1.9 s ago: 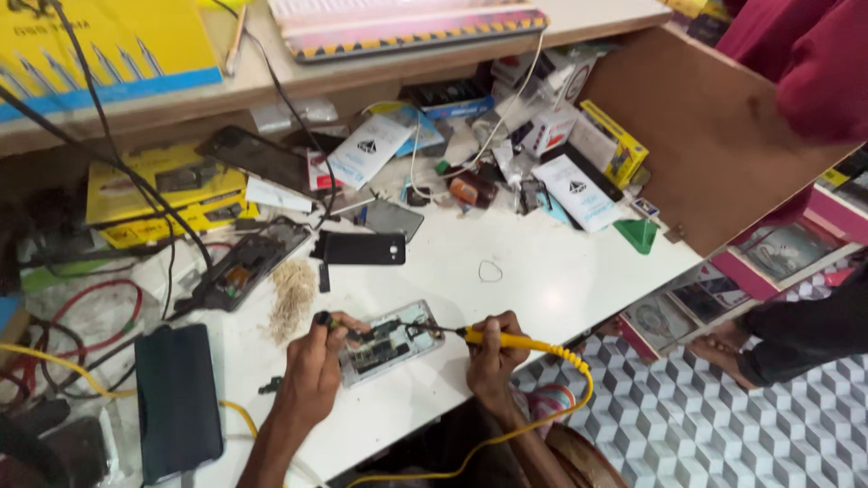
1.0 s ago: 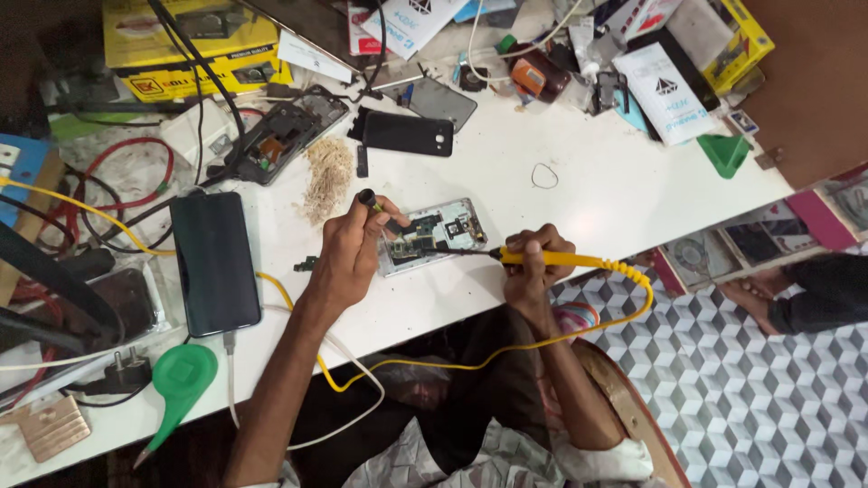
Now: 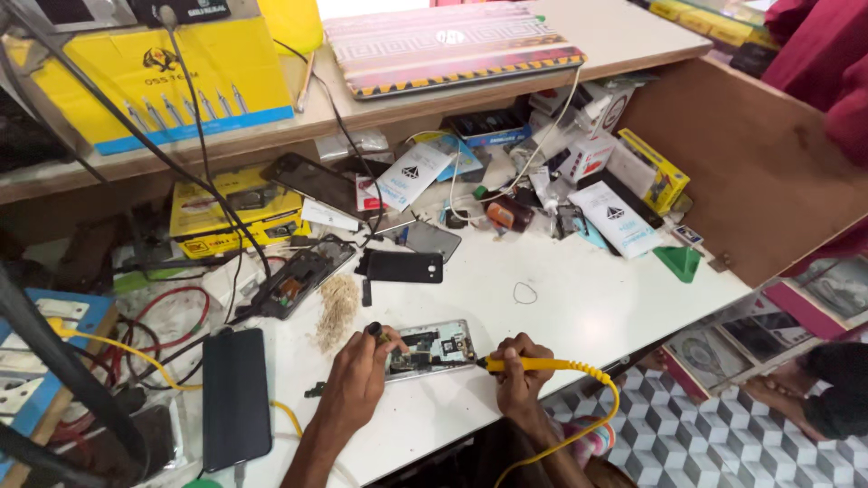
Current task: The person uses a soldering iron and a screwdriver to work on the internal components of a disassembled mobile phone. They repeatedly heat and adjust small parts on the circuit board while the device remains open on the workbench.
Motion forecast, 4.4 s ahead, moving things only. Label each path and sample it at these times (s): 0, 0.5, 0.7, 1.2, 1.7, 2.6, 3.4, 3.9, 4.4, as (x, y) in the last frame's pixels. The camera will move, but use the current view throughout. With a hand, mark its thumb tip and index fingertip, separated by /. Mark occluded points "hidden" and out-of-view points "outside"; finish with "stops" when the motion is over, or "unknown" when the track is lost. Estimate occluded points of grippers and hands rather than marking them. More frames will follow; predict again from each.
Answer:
black and green screwdriver: (381, 336) (385, 346) (389, 339) (374, 340) (374, 348) (379, 347) (372, 344) (377, 352) (381, 361)
left hand: (383, 348)/(389, 344) (385, 353)/(392, 344) (380, 352)/(391, 338) (374, 357)/(383, 347) (367, 356)/(373, 333) (376, 353)/(383, 335) (373, 361)/(373, 331) (376, 364)/(388, 350) (381, 366)/(392, 362)
right hand: (512, 347)/(502, 364) (508, 352)/(500, 370) (506, 340)/(496, 359) (515, 337)/(509, 354) (529, 342)/(520, 354) (519, 342)/(510, 354) (520, 349)/(509, 362) stops

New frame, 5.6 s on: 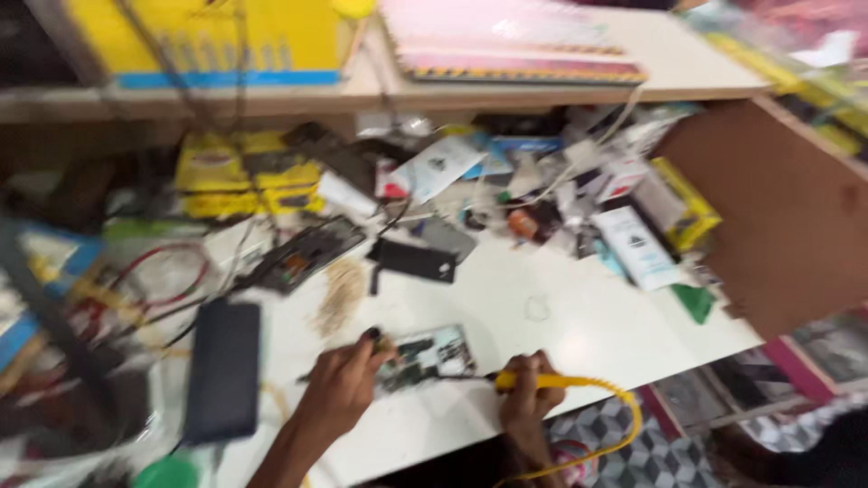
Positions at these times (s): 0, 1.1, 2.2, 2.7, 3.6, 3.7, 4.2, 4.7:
yellow soldering iron: (529, 381) (529, 371) (530, 376) (527, 386) (525, 395) (525, 395) (517, 395) (519, 389)
black and green screwdriver: (380, 342) (382, 334) (379, 334) (386, 342) (361, 377) (364, 378) (391, 352) (392, 344)
left hand: (374, 358)/(382, 347) (376, 346)/(384, 320) (372, 349)/(383, 326) (377, 358)/(389, 333) (368, 353)/(375, 351) (375, 358)/(380, 355) (395, 348)/(400, 342) (396, 349)/(395, 346)
right hand: (532, 354)/(516, 369) (538, 351)/(521, 364) (536, 359)/(519, 369) (531, 367)/(519, 380) (530, 372)/(514, 385) (525, 371)/(511, 384) (524, 372)/(508, 388) (525, 367)/(511, 379)

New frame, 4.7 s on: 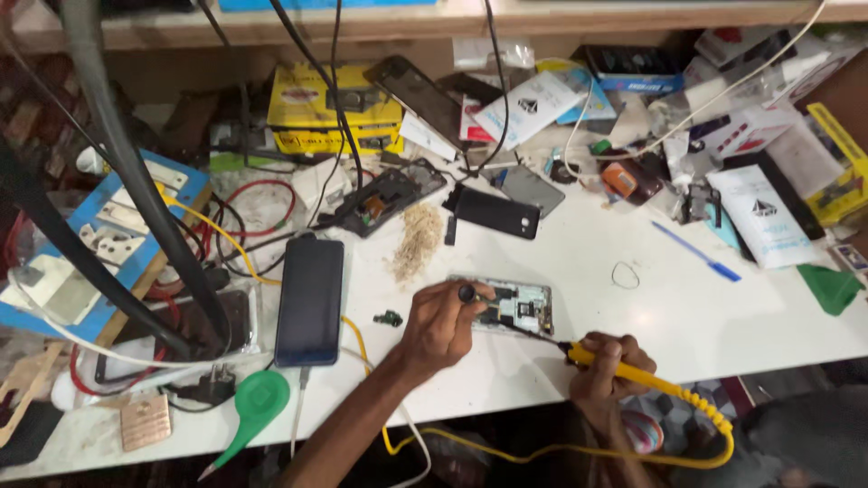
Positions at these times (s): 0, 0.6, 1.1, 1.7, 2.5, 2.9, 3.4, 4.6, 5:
yellow soldering iron: (602, 363) (607, 354) (609, 368) (597, 366) (616, 367) (621, 354) (623, 355) (622, 348) (625, 348)
black and green screwdriver: (476, 296) (688, 398) (569, 338) (490, 298) (493, 298) (479, 277) stops
opened phone with exposed circuit board: (500, 308) (514, 301) (514, 301) (507, 310) (515, 310) (518, 308) (517, 300) (514, 307) (515, 308)
left hand: (479, 301)/(479, 298) (571, 393)/(605, 400) (619, 408)/(656, 407) (489, 304)/(494, 301) (487, 304)/(487, 292) (474, 286)/(480, 279) (471, 274)/(478, 272) (473, 276)/(480, 276) (479, 279)/(480, 284)
right hand: (614, 342)/(593, 352) (617, 336)/(593, 344) (611, 344)/(600, 354) (608, 344)/(587, 357) (628, 363)/(605, 351) (632, 348)/(617, 339) (638, 336)/(615, 343) (639, 331)/(614, 341) (648, 329)/(626, 340)

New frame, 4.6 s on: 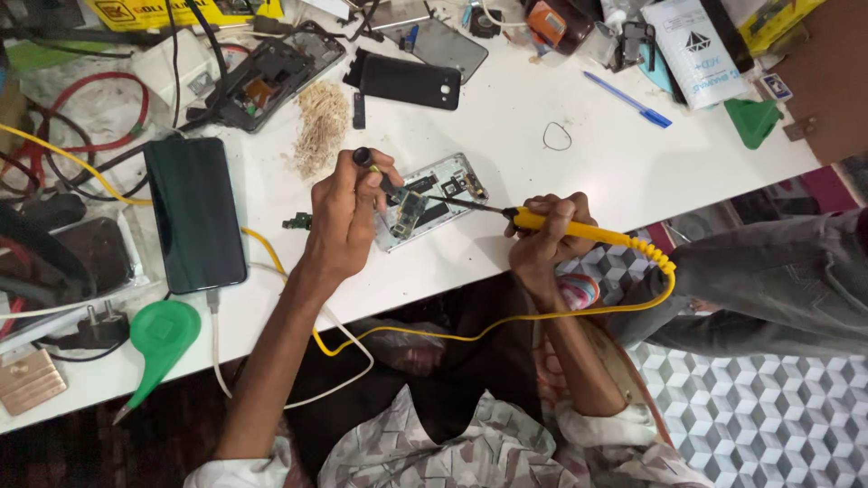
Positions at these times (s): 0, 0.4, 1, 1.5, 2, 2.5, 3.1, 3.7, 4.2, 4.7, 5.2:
yellow soldering iron: (551, 225) (553, 225) (550, 231) (557, 233) (556, 228) (542, 233) (541, 239) (544, 236) (541, 240) (543, 237) (547, 232)
black and green screwdriver: (373, 168) (375, 173) (377, 182) (385, 191) (378, 185) (381, 189) (378, 184) (366, 180) (384, 183) (385, 185) (383, 174)
opened phone with exposed circuit board: (427, 201) (426, 204) (421, 207) (416, 201) (407, 203) (411, 210) (421, 216) (420, 209) (423, 205) stops
left hand: (374, 170)/(384, 168) (379, 174)/(385, 178) (375, 179)/(389, 184) (387, 195)/(395, 197) (379, 186)/(385, 189) (377, 192)/(385, 195) (371, 186)/(381, 178) (367, 181)/(386, 177) (381, 181)/(396, 178) (382, 183)/(394, 186) (381, 183)/(387, 190)
right hand: (567, 206)/(543, 219) (576, 201)/(555, 215) (569, 205)/(547, 220) (578, 206)/(557, 224) (575, 204)/(553, 226) (554, 211)/(532, 227) (546, 227)/(526, 232) (552, 223)/(536, 225) (548, 220)/(526, 226) (554, 217)/(532, 222) (556, 217)/(543, 223)

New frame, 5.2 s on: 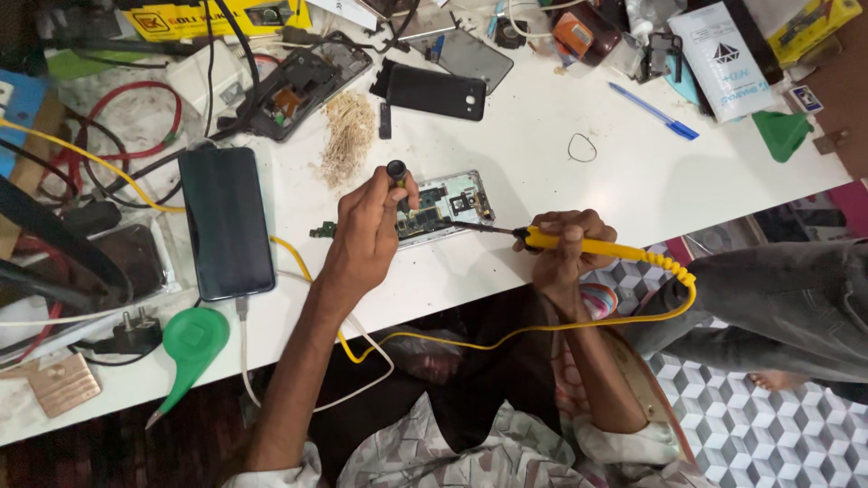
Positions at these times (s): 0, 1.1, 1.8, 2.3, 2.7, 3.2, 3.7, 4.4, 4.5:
yellow soldering iron: (562, 241) (553, 243) (550, 250) (571, 230) (581, 208) (602, 201) (563, 220) (551, 223) (554, 218)
left hand: (398, 191)/(403, 198) (391, 195)/(407, 189) (381, 196)/(401, 186) (392, 205)/(411, 199) (382, 201)/(403, 192) (378, 192)/(397, 185) (388, 187)/(406, 180) (392, 199)/(413, 191) (394, 197)/(413, 191)
right hand: (571, 227)/(557, 232) (562, 229)/(548, 232) (550, 230)/(540, 233) (573, 250)/(565, 217) (556, 192)/(570, 168) (601, 188)/(592, 173) (552, 203)/(549, 209) (542, 205)/(534, 210) (544, 205)/(537, 210)

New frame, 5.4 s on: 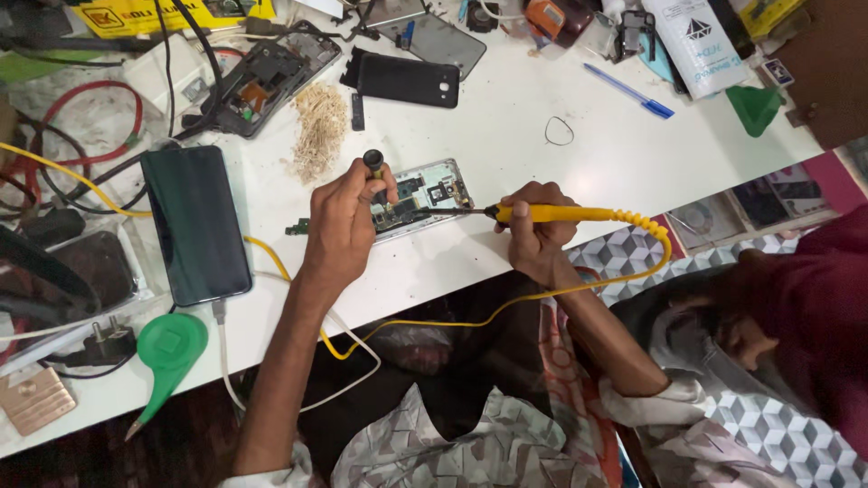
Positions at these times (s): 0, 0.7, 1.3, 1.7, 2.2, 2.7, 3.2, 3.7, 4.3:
yellow soldering iron: (532, 213) (534, 224) (549, 230) (542, 231) (551, 229) (549, 228) (546, 224) (545, 227) (559, 216)
black and green screwdriver: (377, 172) (376, 177) (365, 177) (359, 176) (365, 176) (381, 183) (340, 173) hidden (453, 46)
left hand: (372, 181)/(386, 179) (366, 191)/(383, 183) (361, 191)/(368, 156) (356, 191)/(372, 172) (355, 196)/(371, 174) (359, 205)/(377, 189) (339, 182)/(360, 174) unknown
right hand: (518, 198)/(513, 203) (518, 211)/(514, 218) (534, 214)/(528, 216) (529, 216)/(522, 221) (541, 218)/(537, 220) (541, 212)/(533, 215) (537, 210)/(530, 213) (536, 212)/(529, 215) (545, 212)/(548, 196)

